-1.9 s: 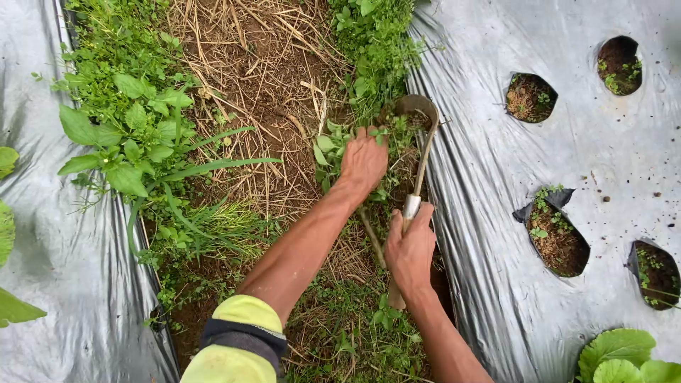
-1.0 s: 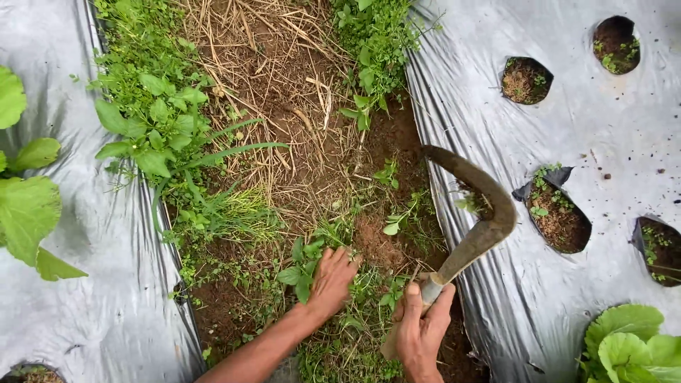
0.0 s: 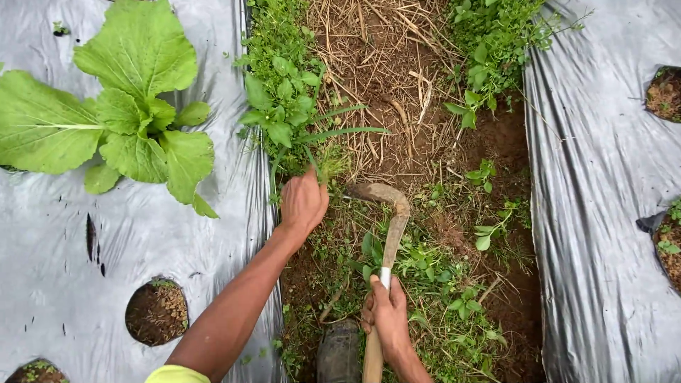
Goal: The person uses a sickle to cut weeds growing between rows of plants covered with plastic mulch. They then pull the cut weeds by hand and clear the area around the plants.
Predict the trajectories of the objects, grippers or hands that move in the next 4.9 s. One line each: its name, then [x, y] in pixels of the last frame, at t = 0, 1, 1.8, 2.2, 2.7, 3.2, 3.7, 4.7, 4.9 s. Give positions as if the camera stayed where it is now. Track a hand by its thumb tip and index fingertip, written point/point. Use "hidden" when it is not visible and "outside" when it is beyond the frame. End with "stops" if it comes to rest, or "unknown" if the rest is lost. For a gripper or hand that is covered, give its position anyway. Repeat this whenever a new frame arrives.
sickle with wooden handle: [390, 251] [380, 230] [323, 183] [326, 191] [370, 224] [381, 234] [394, 228] [395, 185] [396, 184]
clump of grassy weeds with long blades: [309, 149] [302, 114] [305, 107] [306, 106] [318, 116] [311, 84] [299, 76] [343, 131] [337, 135]
left hand: [320, 181]/[313, 168] [275, 148]/[295, 140] [295, 138]/[304, 114] [295, 130]/[303, 116] [310, 133]/[324, 121] [298, 92]/[308, 72] [309, 113]/[281, 28] [344, 168]/[329, 102] [288, 113]/[284, 80]
right hand: [376, 281]/[371, 283] [365, 258]/[358, 258] [313, 201]/[304, 211] [316, 219]/[309, 224] [353, 246]/[347, 251] [362, 256]/[357, 263] [376, 248]/[370, 255] [374, 202]/[371, 204] [374, 200]/[372, 205]

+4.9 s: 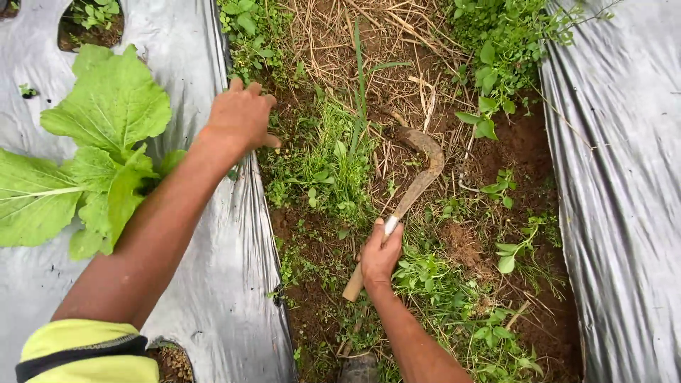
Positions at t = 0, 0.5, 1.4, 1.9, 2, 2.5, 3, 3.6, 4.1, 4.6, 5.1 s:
sickle with wooden handle: [404, 204] [402, 204] [406, 201] [402, 204] [402, 204] [403, 205] [426, 183] outside outside hidden outside
clump of grassy weeds with long blades: [335, 160] [335, 160] [360, 224] [349, 184] [343, 138] [351, 138] [357, 154] [357, 154] [357, 154] hidden hidden
left hand: [277, 144]/[270, 109] [285, 89]/[282, 96] [325, 230]/[343, 203] [311, 164]/[318, 151] [311, 130]/[302, 115] [316, 174]/[317, 172] [274, 172]/[284, 160] [274, 166]/[286, 162] [333, 151]/[319, 138] outside outside
right hand: [382, 224]/[380, 229] [379, 224]/[377, 228] [382, 233]/[381, 228] [400, 232]/[383, 220] [405, 234]/[384, 221] [395, 238]/[385, 227] [411, 215]/[412, 213] outside/[652, 150] outside outside unknown

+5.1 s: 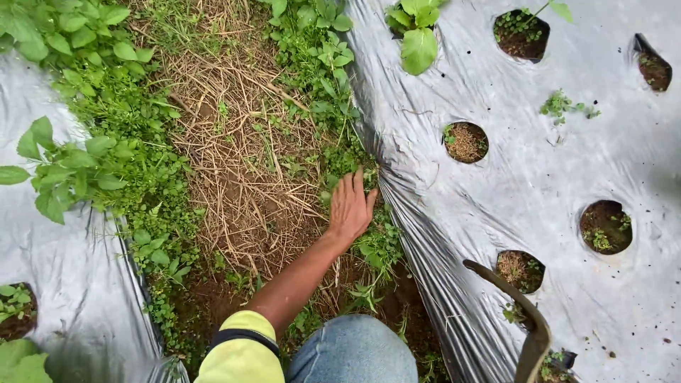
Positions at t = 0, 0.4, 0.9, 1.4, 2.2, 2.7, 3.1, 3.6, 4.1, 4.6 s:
sickle with wooden handle: [466, 271] [399, 262] [380, 239] [417, 274] [387, 318] [405, 315] [409, 300] [457, 206] [461, 207] [467, 208]
bunch of mixed leafy weeds: [351, 176] [359, 181] [362, 200] [359, 251] [342, 301] [344, 245] [279, 201] hidden hidden hidden
handful of leafy weed stems: hidden hidden hidden hidden [325, 116] [325, 116] [325, 116] [325, 116] [338, 145] [334, 228]
left hand: [375, 192]/[360, 171] [360, 189]/[360, 185] [354, 206]/[358, 204] [378, 248]/[352, 210] [330, 287]/[331, 271] [341, 235]/[370, 220] [289, 212]/[268, 195] [345, 178]/[346, 176] [349, 167]/[340, 145] [345, 181]/[340, 175]

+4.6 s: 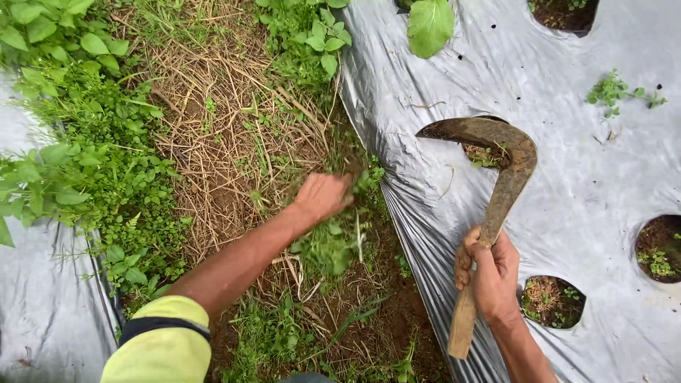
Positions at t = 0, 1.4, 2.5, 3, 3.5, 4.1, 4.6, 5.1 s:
sickle with wooden handle: [494, 219] [497, 216] [501, 214] [506, 211] [502, 215] [505, 212] stops
tuft of fine green weeds: [301, 59] [317, 87] [323, 152] [308, 185] [301, 208] [301, 208] hidden hidden
left hand: [348, 178]/[343, 171] [299, 100]/[318, 74] [313, 160]/[317, 124] [315, 209]/[336, 183] [352, 220]/[360, 190] [356, 205]/[374, 192] [343, 155]/[335, 138] [361, 186]/[347, 166]

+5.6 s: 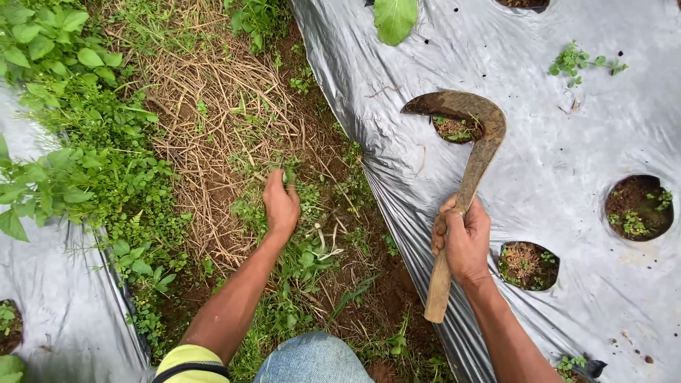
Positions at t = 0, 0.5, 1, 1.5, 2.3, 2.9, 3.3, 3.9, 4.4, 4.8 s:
sickle with wooden handle: [469, 185] [467, 185] [468, 183] [470, 184] [457, 164] [271, 161] [242, 156] stops
bunch of tall broad-leaved weeds: [48, 186] [48, 186] [48, 186] [48, 186] [48, 186] [48, 186] [48, 186] [48, 186] [48, 186] [121, 155]
left hand: [289, 176]/[292, 175] [348, 245]/[353, 228] [345, 229]/[346, 230] [347, 263]/[360, 244] [237, 282]/[207, 247] [222, 289]/[208, 255] [92, 273]/[79, 247] [85, 259]/[66, 237] [93, 256]/[65, 237] [93, 254]/[64, 236]
right hand: [444, 208]/[443, 208] [443, 208]/[441, 209] [444, 210]/[441, 209] [442, 211]/[442, 212] [421, 194]/[416, 196] [255, 182]/[258, 187] [162, 236]/[162, 208] [193, 225]/[191, 231] [151, 256]/[160, 257] [136, 188]/[144, 198]

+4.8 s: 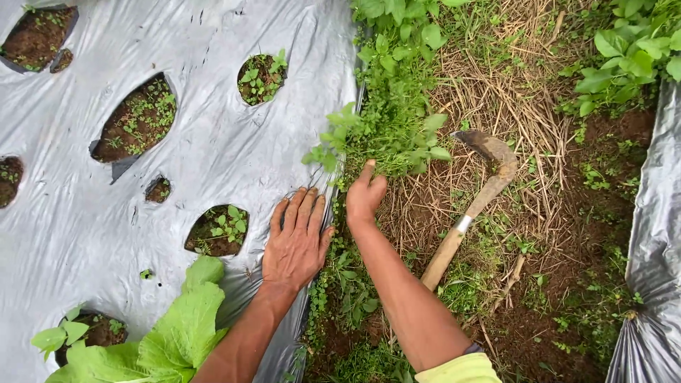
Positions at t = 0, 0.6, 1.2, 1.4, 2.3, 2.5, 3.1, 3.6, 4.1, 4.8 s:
bunch of tall broad-leaved weeds: [392, 144] [396, 169] [397, 155] [398, 162] [380, 154] [380, 154] [381, 157] [358, 141] [341, 130] [451, 173]
right hand: [367, 169]/[363, 179] [364, 210]/[359, 215] [365, 191]/[373, 177] [372, 186]/[378, 174] [394, 126]/[411, 124] [399, 134]/[415, 135] [375, 188]/[396, 179] [380, 174]/[390, 181] [353, 175]/[377, 159] [442, 183]/[445, 196]

